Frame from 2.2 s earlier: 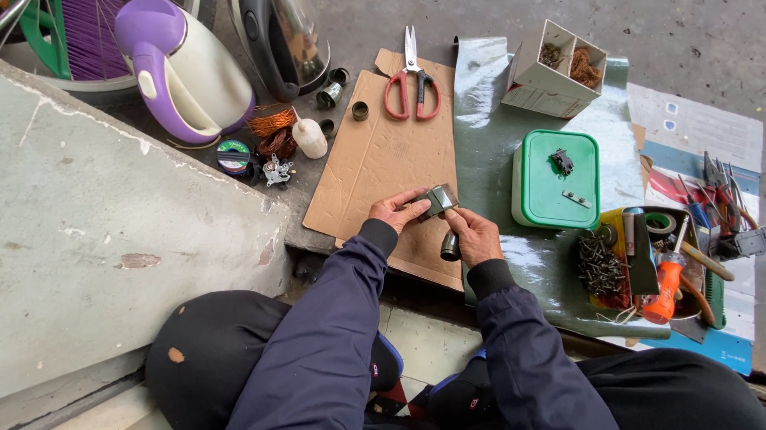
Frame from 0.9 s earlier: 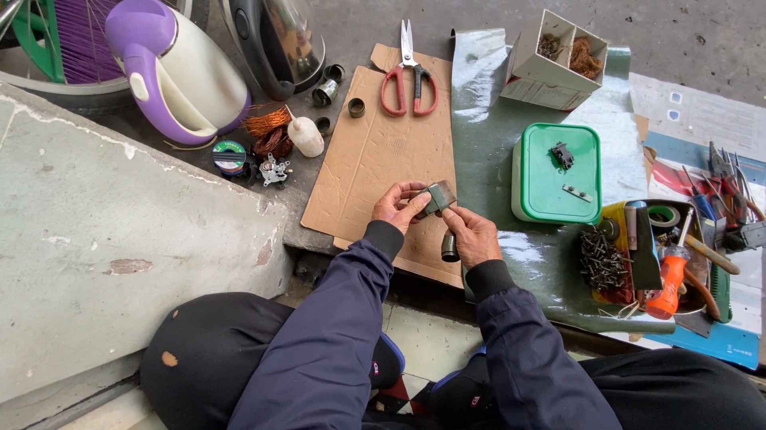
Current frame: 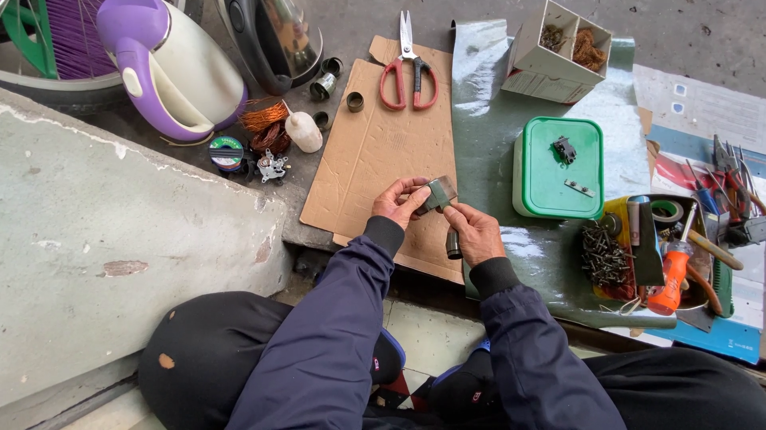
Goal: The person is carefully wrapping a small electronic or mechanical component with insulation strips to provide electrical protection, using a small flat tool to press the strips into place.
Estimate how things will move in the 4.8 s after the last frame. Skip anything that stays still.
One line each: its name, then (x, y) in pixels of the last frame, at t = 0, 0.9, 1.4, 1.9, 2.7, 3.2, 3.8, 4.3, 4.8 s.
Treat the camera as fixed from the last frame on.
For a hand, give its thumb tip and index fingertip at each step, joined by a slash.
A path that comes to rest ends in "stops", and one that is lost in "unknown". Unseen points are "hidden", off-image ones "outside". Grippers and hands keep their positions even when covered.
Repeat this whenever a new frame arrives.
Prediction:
ring-shaped metal core: (437, 193) (438, 193) (435, 191) (434, 192) (436, 191) (433, 192) (432, 192) (443, 200) (438, 212)
curled green insulation strip: (454, 241) (445, 237) (445, 237) (447, 239) (447, 237) (444, 236) (441, 212) (432, 195) (443, 225)
left hand: (429, 191)/(423, 182) (433, 185)/(425, 181) (436, 192)/(428, 177) (429, 208)/(422, 175) (440, 207)/(428, 179) (440, 204)/(424, 180) (440, 205)/(422, 181) (448, 217)/(434, 190) (451, 232)/(442, 216)
right hand: (446, 209)/(443, 208) (442, 209)/(437, 206) (439, 208)/(434, 206) (443, 209)/(438, 205) (442, 206)/(438, 205) (441, 209)/(437, 203) (454, 226)/(454, 221) (487, 189)/(443, 200) (456, 212)/(453, 227)

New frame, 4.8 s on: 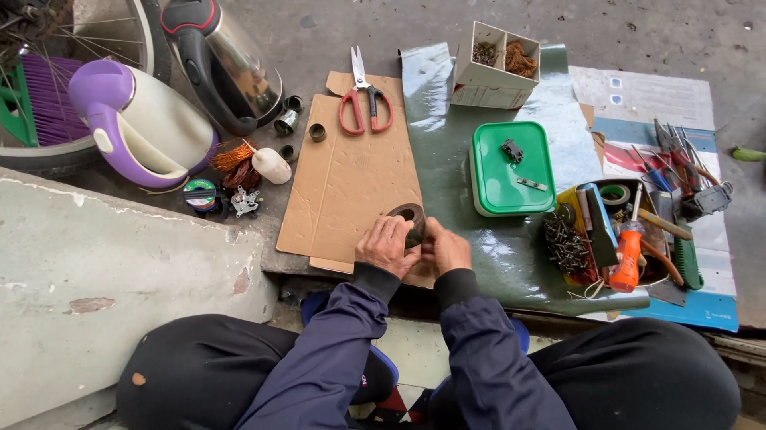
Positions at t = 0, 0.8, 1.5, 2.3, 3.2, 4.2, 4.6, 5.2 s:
curled green insulation strip: (415, 234) (419, 229) (420, 228) (415, 231) (433, 231) (437, 255) (436, 261) (436, 255)
left hand: (422, 240)/(411, 226) (422, 242)/(411, 229) (420, 253)/(413, 233) (424, 253)/(410, 241) (427, 256)/(420, 240) stops
right hand: (425, 220)/(427, 235) (434, 206)/(422, 216) (427, 212)/(424, 223) (431, 216)/(440, 228) (426, 213)/(431, 220) (442, 244)/(448, 261) (441, 264)/(453, 280) (442, 261)/(452, 272)

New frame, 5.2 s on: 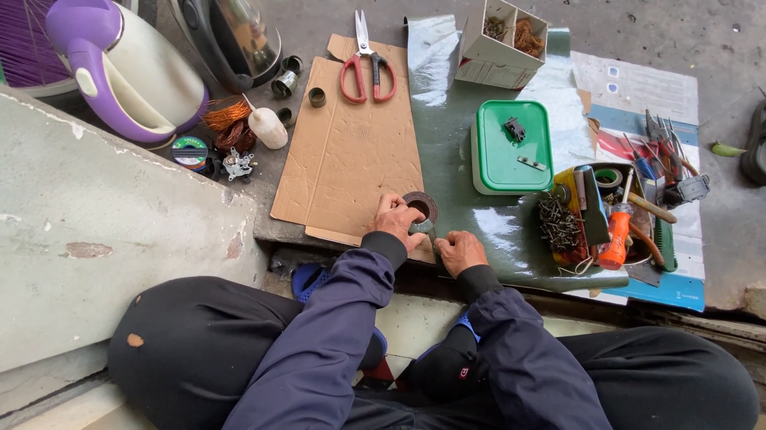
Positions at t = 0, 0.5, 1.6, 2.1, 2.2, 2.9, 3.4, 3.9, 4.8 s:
ring-shaped metal core: (418, 209) (422, 209) (409, 195) stops
curled green insulation strip: (432, 238) (431, 232) (424, 205) stops
left hand: (422, 238)/(419, 222) (434, 230)/(425, 219) (407, 183)/(406, 188) (406, 190)/(404, 182) (407, 191)/(403, 183) (411, 187)/(407, 181) (409, 207)/(409, 174) (413, 207)/(408, 178) (401, 209)/(405, 186)
right hand: (438, 244)/(447, 256) (437, 240)/(444, 252) (424, 200)/(432, 218) (423, 200)/(431, 219) (423, 202)/(431, 219) (423, 199)/(430, 218) (429, 197)/(434, 214) (428, 201)/(435, 218) (422, 201)/(429, 218)

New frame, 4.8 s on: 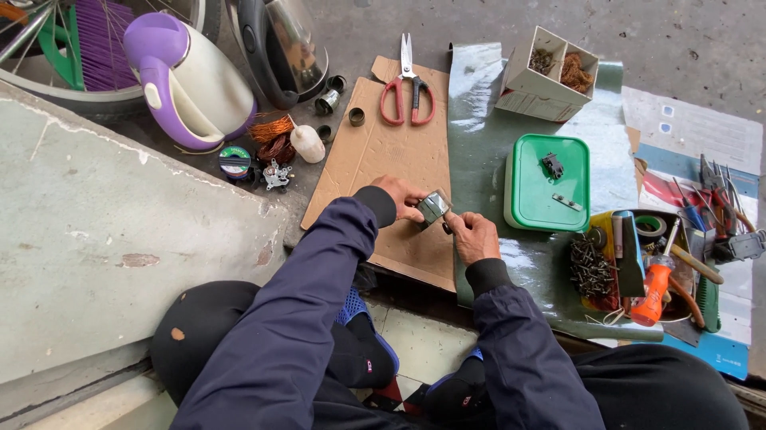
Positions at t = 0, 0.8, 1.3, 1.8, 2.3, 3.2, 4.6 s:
curled green insulation strip: (445, 223) (444, 222) (445, 222) (444, 220) (442, 221) (444, 217) (431, 205)
left hand: (423, 221)/(429, 199) (417, 215)/(412, 206) (417, 215)/(415, 207) (432, 222)/(428, 185) (437, 217)/(424, 194) stops
right hand: (445, 216)/(450, 234) (444, 216)/(449, 234) (445, 215)/(449, 233) (447, 213)/(450, 230) (445, 216)/(449, 233) (448, 214)/(452, 230) (458, 236)/(455, 229)

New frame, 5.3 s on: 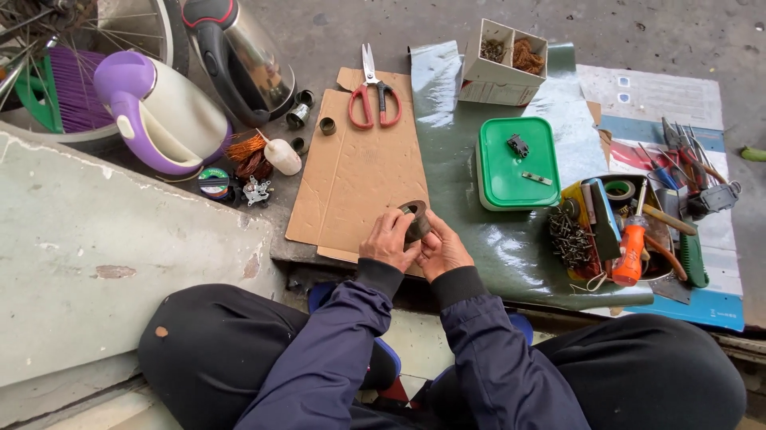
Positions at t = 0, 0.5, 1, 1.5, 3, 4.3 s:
curled green insulation strip: (409, 216) (414, 230) (407, 236) (409, 241) (435, 238) (444, 253)
left hand: (417, 243)/(413, 219) (428, 261)/(417, 234) (425, 244)/(407, 248) (378, 228)/(403, 247) (409, 227)/(409, 241) (431, 250)/(428, 239)
right hand: (424, 213)/(423, 213) (423, 223)/(427, 229) (421, 223)/(427, 228) (421, 222)/(437, 226) (440, 227)/(438, 226) (449, 243)/(446, 245)

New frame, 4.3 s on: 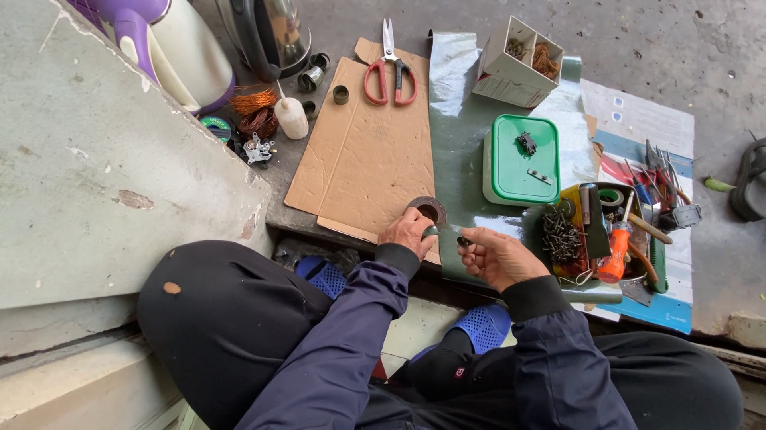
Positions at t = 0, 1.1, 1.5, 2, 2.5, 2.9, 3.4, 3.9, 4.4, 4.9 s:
ring-shaped metal core: (426, 215) (427, 215) (427, 214) (428, 217) (427, 210) (423, 200) (422, 193) stops
curled green insulation strip: (458, 240) (455, 237) (459, 255) (450, 260) (449, 238) (449, 219) (441, 209) (440, 209) (434, 210) (430, 210)
left hand: (434, 238)/(431, 228) (434, 239)/(432, 226) (433, 239)/(431, 226) (435, 244)/(434, 228) (432, 224)/(428, 210) (427, 196)/(423, 191) (426, 185)/(423, 182) (425, 182)/(422, 181) (419, 185)/(419, 186) (423, 202)/(418, 189)
right hand: (466, 231)/(460, 233) (473, 240)/(477, 255) (479, 273)/(483, 287) (457, 278)/(459, 289) (460, 262)/(463, 277) (450, 237)/(452, 251) (445, 224)/(446, 241) (443, 223)/(443, 241) (432, 218)/(430, 233) (426, 216)/(425, 231)

